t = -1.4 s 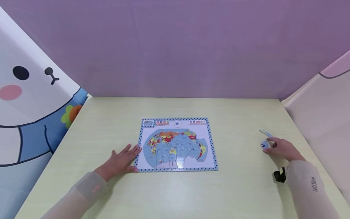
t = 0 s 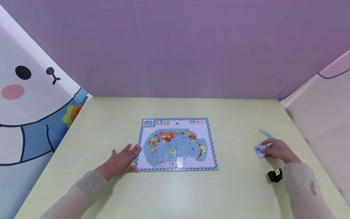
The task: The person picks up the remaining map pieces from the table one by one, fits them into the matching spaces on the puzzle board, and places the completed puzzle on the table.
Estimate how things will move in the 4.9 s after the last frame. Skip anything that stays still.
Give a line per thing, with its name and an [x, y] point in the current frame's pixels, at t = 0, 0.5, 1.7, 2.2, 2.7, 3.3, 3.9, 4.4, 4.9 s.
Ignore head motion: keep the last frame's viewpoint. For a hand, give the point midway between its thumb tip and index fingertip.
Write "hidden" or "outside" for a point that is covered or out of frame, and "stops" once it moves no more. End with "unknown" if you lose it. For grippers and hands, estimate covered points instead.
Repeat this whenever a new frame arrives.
blue map piece with dark marking and white edge: [260, 151] [253, 151] [224, 154] [214, 153] [203, 156] [192, 158] [189, 161] stops
right hand: [261, 149] [255, 149] [227, 152] [217, 150] [206, 153] [194, 155] [190, 158] stops

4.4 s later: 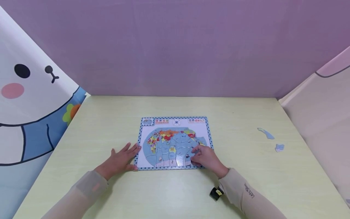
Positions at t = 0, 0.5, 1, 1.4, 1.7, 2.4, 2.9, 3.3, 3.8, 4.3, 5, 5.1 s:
right hand: [190, 157] [190, 158] [190, 159] [189, 160] [188, 158] [188, 158] [188, 156] [198, 146] [217, 134] [242, 127] [268, 133] [268, 133]

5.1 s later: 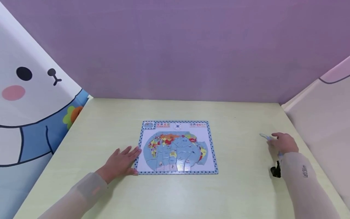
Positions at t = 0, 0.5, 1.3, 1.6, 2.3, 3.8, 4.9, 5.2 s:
long curved blue map piece: [267, 137] [268, 137] [265, 141] [262, 141] [249, 136] [205, 132] [198, 134] [197, 135]
right hand: [270, 138] [272, 143] [269, 145] [266, 145] [252, 139] [208, 133] [200, 135] [200, 136]

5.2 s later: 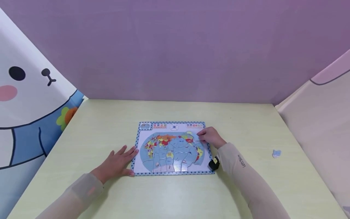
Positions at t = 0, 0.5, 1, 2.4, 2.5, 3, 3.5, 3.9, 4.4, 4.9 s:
right hand: [197, 136] [196, 138] [196, 138] [195, 138] [196, 137] [204, 139] [223, 144] [233, 146] [251, 148] [271, 154]

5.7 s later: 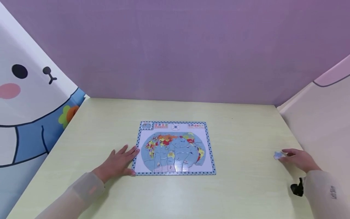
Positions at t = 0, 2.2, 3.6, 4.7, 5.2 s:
small blue map piece: [279, 155] [278, 156] [239, 154] [208, 157] [203, 160]
right hand: [281, 154] [281, 156] [242, 154] [211, 156] [205, 159]

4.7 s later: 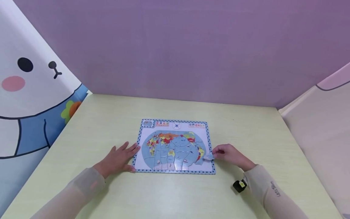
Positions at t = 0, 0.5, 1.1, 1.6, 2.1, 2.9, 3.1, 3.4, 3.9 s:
small blue map piece: [208, 156] [203, 160] [197, 164] [194, 165] stops
right hand: [212, 156] [205, 158] [199, 163] [196, 165] stops

